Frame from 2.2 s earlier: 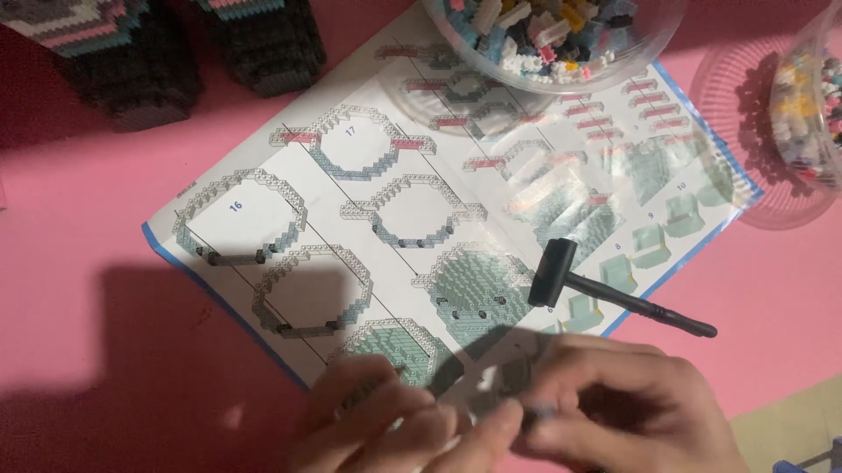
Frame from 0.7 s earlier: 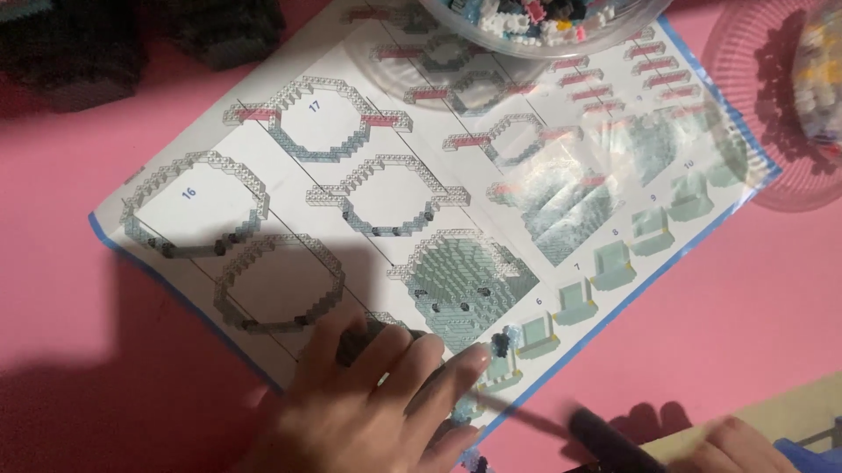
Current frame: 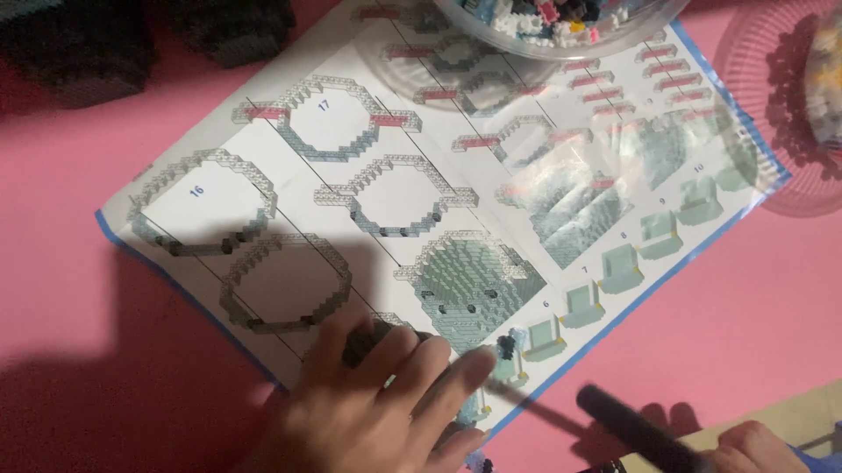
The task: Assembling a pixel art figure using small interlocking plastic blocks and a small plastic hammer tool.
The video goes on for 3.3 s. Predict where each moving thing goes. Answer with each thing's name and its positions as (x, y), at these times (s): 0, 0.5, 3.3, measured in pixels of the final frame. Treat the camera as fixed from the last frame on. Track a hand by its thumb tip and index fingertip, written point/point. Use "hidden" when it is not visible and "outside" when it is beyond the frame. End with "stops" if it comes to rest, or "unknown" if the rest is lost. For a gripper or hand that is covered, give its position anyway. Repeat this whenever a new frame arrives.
black plastic hammer: (645, 436) (681, 260) hidden
left hand: (490, 426)/(481, 349) (478, 428)/(479, 350) (345, 320)/(361, 335)
right hand: (665, 434)/(655, 407) (725, 317)/(715, 329) (526, 179)/(583, 219)

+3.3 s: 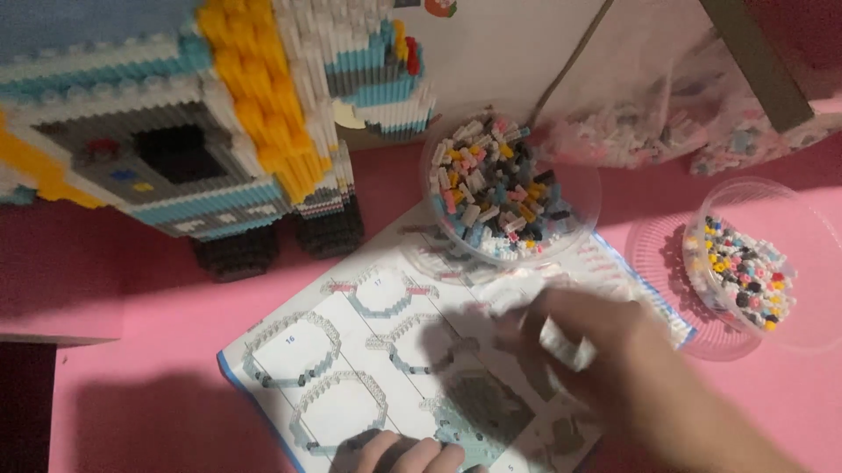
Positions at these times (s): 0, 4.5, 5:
blue and black block assembly: hidden (466, 455) outside
left hand: (371, 450)/(385, 465) (434, 466)/(474, 468) (466, 445)/(474, 436)
right hand: (507, 343)/(542, 369) (511, 416)/(538, 414) (519, 417)/(520, 396)

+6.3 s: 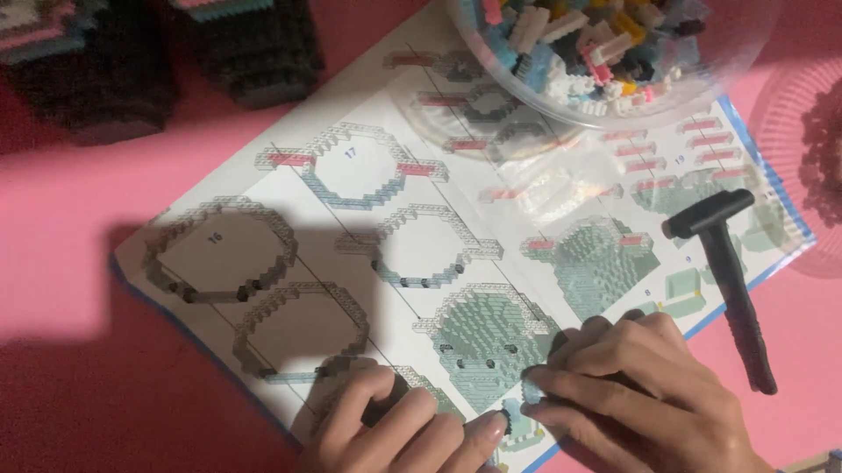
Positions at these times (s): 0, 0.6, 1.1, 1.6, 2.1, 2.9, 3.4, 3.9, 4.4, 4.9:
black plastic hammer: (730, 280) (730, 280) (730, 280) (730, 280) (730, 280) (743, 315) (593, 442) (590, 448) (606, 457) (670, 412)
blue and black block assembly: (509, 431) (503, 427) (500, 427) (498, 428) (496, 430) (494, 467) outside outside stops
small light blue block: (530, 392) (516, 400) stops
left hand: (491, 412)/(487, 423) (496, 466)/(488, 416) (497, 460)/(484, 421) (495, 455)/(484, 421) (494, 445)/(471, 430) (503, 464)/(489, 420) (512, 462)/(495, 424) (504, 459)/(490, 420) (497, 459)/(481, 430) (503, 462)/(487, 426)
right hand: (535, 417)/(532, 378) (528, 417)/(520, 386) (526, 415)/(513, 387) (524, 415)/(512, 393) (536, 412)/(524, 386) (794, 391)/(816, 382) (671, 467)/(656, 472) (670, 463)/outside outside/(629, 472) (744, 451)/(701, 439)

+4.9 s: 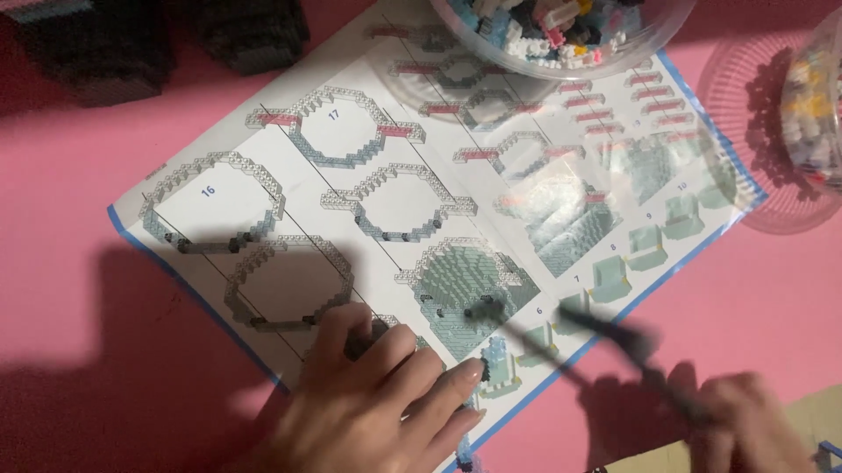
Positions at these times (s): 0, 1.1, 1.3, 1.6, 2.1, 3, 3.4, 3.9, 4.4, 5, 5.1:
black plastic hammer: (645, 368) (643, 236) stops
blue and black block assembly: (471, 415) (472, 408) (467, 403) (493, 442) (455, 444) (435, 360) (461, 354) (465, 357) (485, 354) (487, 363) (487, 365)
left hand: (483, 398)/(468, 366) (493, 401)/(466, 363) (484, 397)/(466, 348) (480, 427)/(458, 360) (463, 452)/(448, 447) (383, 312)/(354, 295) (419, 356)/(421, 304) (436, 377)/(427, 321) (420, 352)/(415, 306) (407, 318)/(422, 312) (372, 291)/(427, 310)
right hand: (712, 399)/(674, 393) (537, 381)/(532, 437) (517, 408)/(513, 432) (560, 405)/(559, 449) (596, 441)/(583, 441) (479, 370)/(488, 340) (514, 360)/(518, 335) (513, 362)/(531, 328) (555, 426)/(583, 324) (726, 216)/(737, 191) (650, 61)/(672, 34)

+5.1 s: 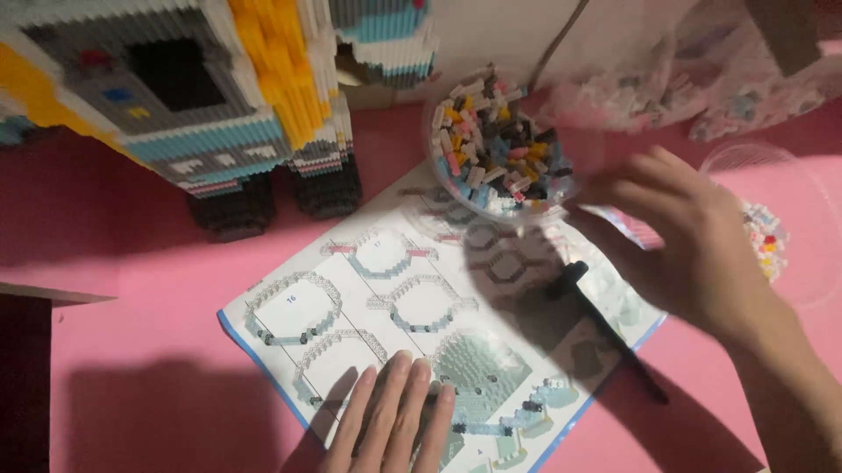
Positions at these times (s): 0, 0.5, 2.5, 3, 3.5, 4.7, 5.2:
blue and black block assembly: (488, 428) (500, 427) hidden hidden (478, 420) (469, 402) (471, 402)
small white block: hidden hidden hidden hidden hidden (489, 343) (464, 345)
left hand: (398, 373)/(441, 385) (445, 385)/(448, 386) unknown
right hand: (564, 220)/(572, 208) (524, 184)/(526, 184) (535, 159)/(539, 164) (519, 156)/(522, 147) (569, 336)/(558, 333) (502, 379)/(505, 350) (488, 372)/(471, 351)

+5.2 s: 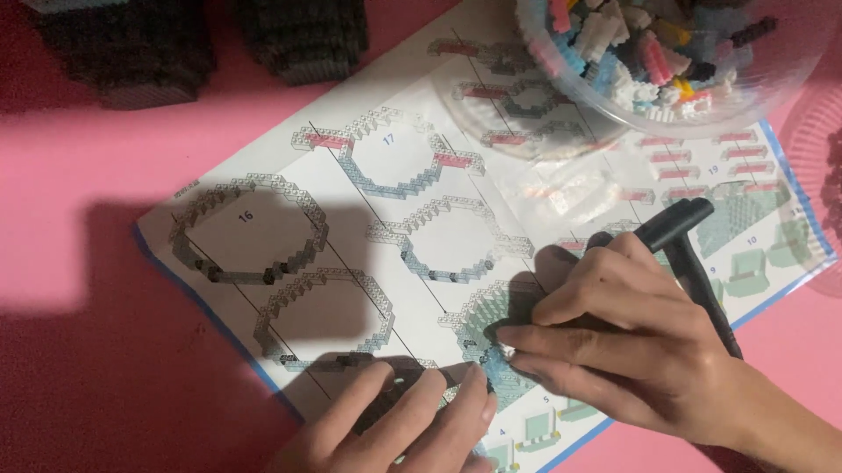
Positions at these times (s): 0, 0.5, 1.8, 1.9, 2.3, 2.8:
black plastic hammer: (695, 279) (695, 279) (625, 362) (618, 417) (582, 394) (706, 312)
blue and black block assembly: (493, 401) (491, 400) (495, 472) outside outside outside
small white block: (507, 351) (501, 347) (498, 370) stops
left hand: (501, 442)/(477, 380) (498, 442)/(477, 382) (502, 451)/(476, 401) (504, 462)/(476, 408) (501, 446)/(476, 403) outside/(489, 404)
right hand: (526, 367)/(504, 331) (534, 362)/(503, 334) (701, 415)/(709, 417) (678, 416)/(692, 452) (625, 421)/(631, 449) (738, 373)/(743, 398)

